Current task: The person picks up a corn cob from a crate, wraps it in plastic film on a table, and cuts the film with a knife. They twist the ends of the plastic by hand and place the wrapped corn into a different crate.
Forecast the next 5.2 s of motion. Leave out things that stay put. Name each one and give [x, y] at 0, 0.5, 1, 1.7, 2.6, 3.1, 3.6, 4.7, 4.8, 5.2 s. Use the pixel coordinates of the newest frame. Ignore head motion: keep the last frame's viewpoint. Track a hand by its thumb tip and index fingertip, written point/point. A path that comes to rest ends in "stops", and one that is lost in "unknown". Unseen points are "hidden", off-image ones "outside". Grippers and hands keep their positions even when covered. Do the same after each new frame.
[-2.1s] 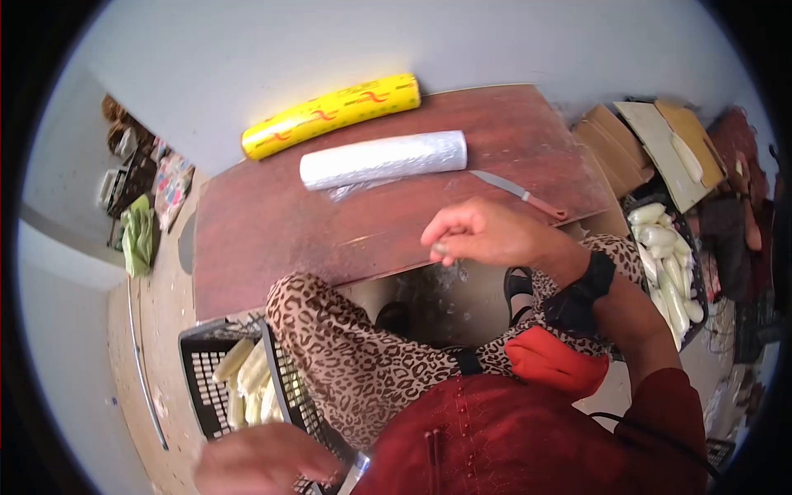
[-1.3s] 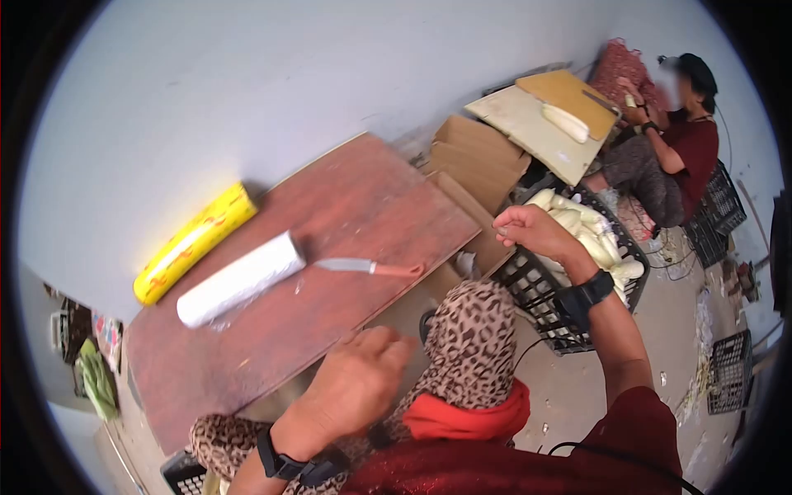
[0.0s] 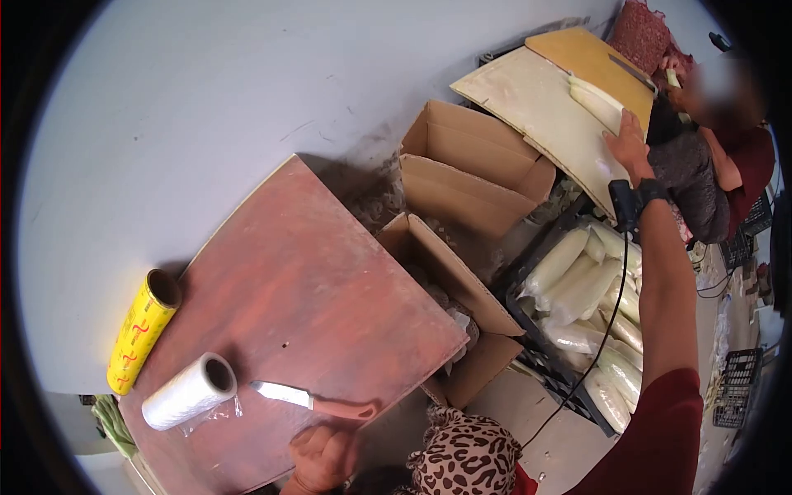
husked white corn cob: [598, 109] [592, 109] [587, 119] [333, 474] [220, 479] [197, 448] [203, 432] [204, 412] [199, 412] [198, 401]
left hand: [355, 440]/[346, 441] [351, 443]/[346, 440] [352, 443]/[349, 441] [313, 462]/[309, 456] outside/[216, 475] [243, 493]/[234, 473] [187, 449]/[191, 449] [180, 435]/[183, 439] [180, 437]/[180, 439] [181, 437]/[175, 434]
right hand: [607, 133]/[624, 107] [604, 128]/[620, 111] [589, 140]/[606, 126] outside/[339, 472] outside/[207, 469] [184, 475]/[176, 439] [195, 465]/[184, 426] [195, 446]/[187, 409] [191, 446]/[183, 409] [188, 434]/[180, 400]

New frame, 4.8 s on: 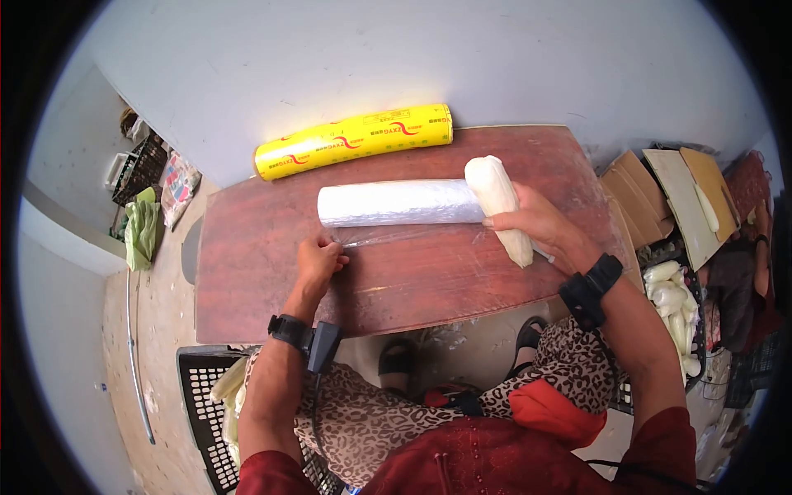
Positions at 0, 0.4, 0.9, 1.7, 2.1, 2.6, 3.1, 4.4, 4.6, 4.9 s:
husked white corn cob: [499, 208] [499, 201] [500, 194] [500, 195] [501, 197] [503, 215] [494, 269] [496, 296] [493, 280] [496, 287]
right hand: [488, 225]/[480, 198] [487, 215]/[481, 190] [486, 208]/[481, 183] [485, 207]/[482, 183] [490, 213]/[484, 186] [493, 240]/[481, 212] [513, 289]/[489, 258] [519, 308]/[503, 285] [518, 296]/[503, 271] [520, 303]/[504, 278]

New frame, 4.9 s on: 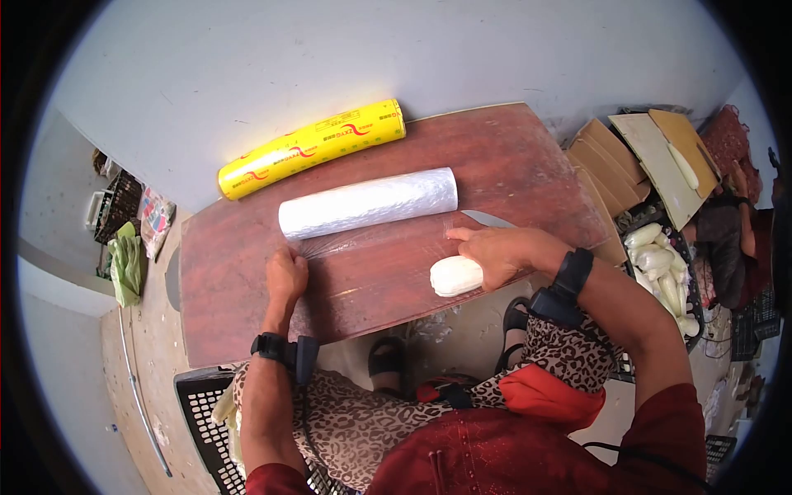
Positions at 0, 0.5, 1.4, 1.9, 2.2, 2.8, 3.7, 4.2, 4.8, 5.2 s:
husked white corn cob: [465, 273] [475, 285] [477, 287] [477, 286] [477, 286] [476, 287] [471, 277] [387, 258] [376, 221] [368, 191]
left hand: [296, 257]/[296, 259] [295, 263]/[293, 266] [308, 274]/[310, 263] [296, 302]/[304, 269] [290, 310]/[294, 273] [385, 288]/[393, 258] [441, 298]/[426, 247] [443, 301]/[428, 255] [444, 298]/[425, 246] [444, 299]/[424, 248]
right hand: [491, 286]/[473, 263] [501, 294]/[485, 277] [504, 297]/[487, 279] [506, 298]/[484, 275] [506, 299]/[484, 276] [506, 298]/[485, 276] [498, 295]/[472, 268] [405, 286]/[384, 256] [391, 244]/[376, 209] [379, 214]/[373, 180]

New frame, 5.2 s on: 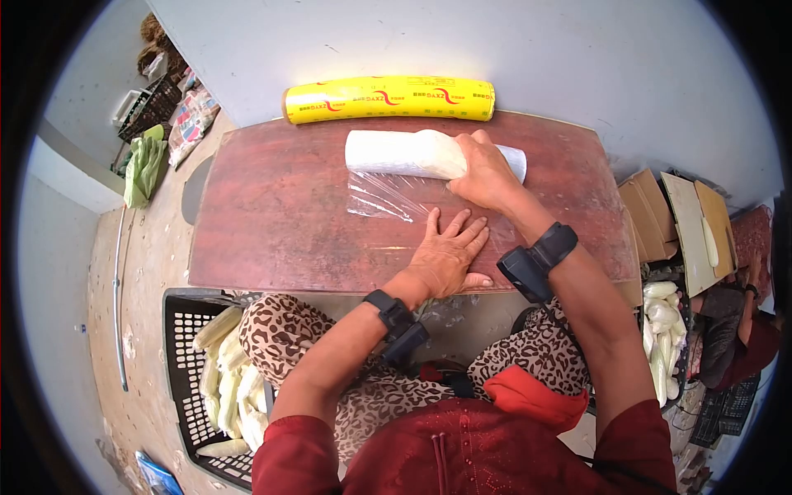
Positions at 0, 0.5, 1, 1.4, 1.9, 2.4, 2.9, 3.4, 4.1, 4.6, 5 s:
husked white corn cob: [450, 157] [425, 191] [425, 194] [426, 197] [425, 196] [426, 197] [430, 197] [432, 199] [431, 231] [431, 236] [431, 241]
white roll of clear plastic film: [436, 156] [445, 172] stops
left hand: [490, 284]/[483, 229] [486, 284]/[487, 228] [484, 273]/[489, 232] [449, 285]/[462, 267] [359, 202]/[347, 204] [348, 206]/[347, 211] [345, 206]/[342, 201] [343, 200]/[339, 196] [338, 220]/[334, 217] [339, 256]/[341, 251] [338, 248]/[341, 244]
right hand: [455, 183]/[458, 148] [431, 206]/[424, 174] [427, 215]/[426, 180] [425, 218]/[426, 182] [426, 219]/[426, 183] [433, 219]/[427, 181] [436, 217]/[431, 181] [440, 225]/[437, 183] [448, 249]/[437, 214] [450, 252]/[434, 220] [452, 257]/[435, 227]

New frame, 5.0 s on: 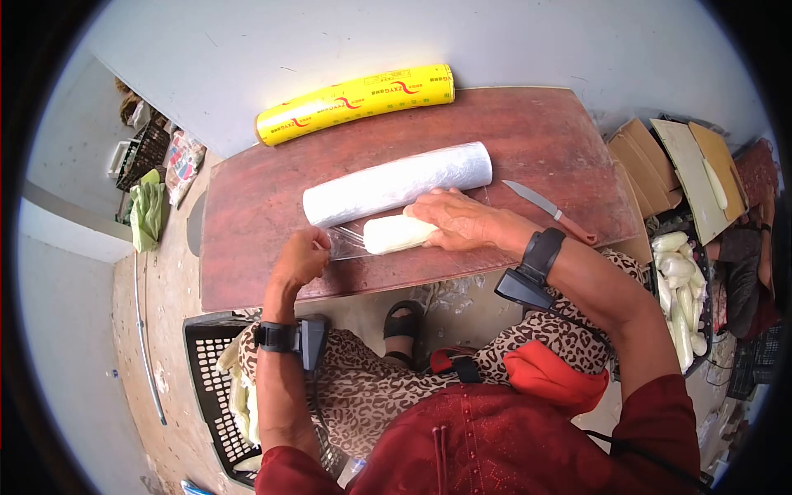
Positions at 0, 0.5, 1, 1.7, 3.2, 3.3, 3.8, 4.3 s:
left hand: [324, 254]/[327, 250] [331, 224]/[324, 214] [400, 260]/[395, 217] [396, 254]/[395, 216] [392, 255]/[394, 219] stops
right hand: [431, 244]/[410, 217] [431, 243]/[410, 220] [430, 237]/[417, 225] [482, 263]/[485, 239] [465, 236]/[463, 231] [463, 237]/[462, 230] [461, 220]/[460, 219] [434, 261]/[426, 226]

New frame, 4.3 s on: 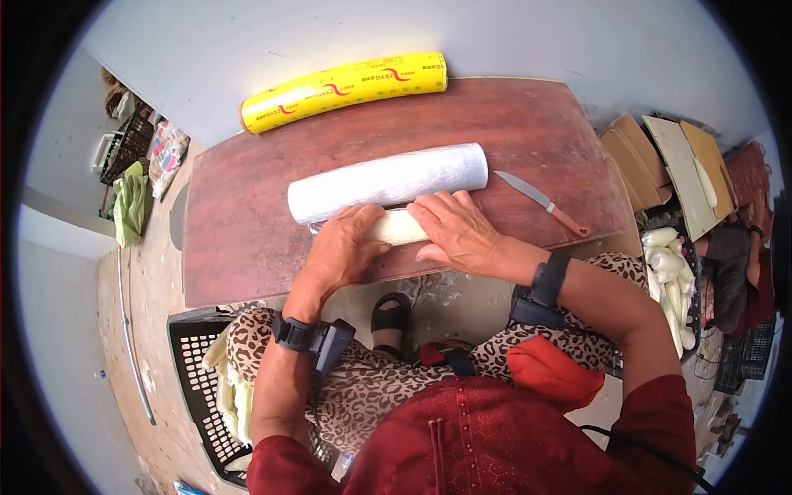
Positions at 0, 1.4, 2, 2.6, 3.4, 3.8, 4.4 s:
white roll of clear plastic film: [387, 181] [387, 181] [384, 177] [383, 159] [389, 158] stops
left hand: [380, 248]/[382, 215] [421, 256]/[411, 210] [429, 249]/[414, 206] [438, 234]/[411, 207] [445, 241]/[414, 216] stops
right hand: [425, 253]/[417, 216] [423, 233]/[419, 221] [419, 198]/[393, 159] [416, 178]/[396, 133] [437, 161]/[445, 153] [473, 219]/[475, 213] [493, 189]/[495, 186]

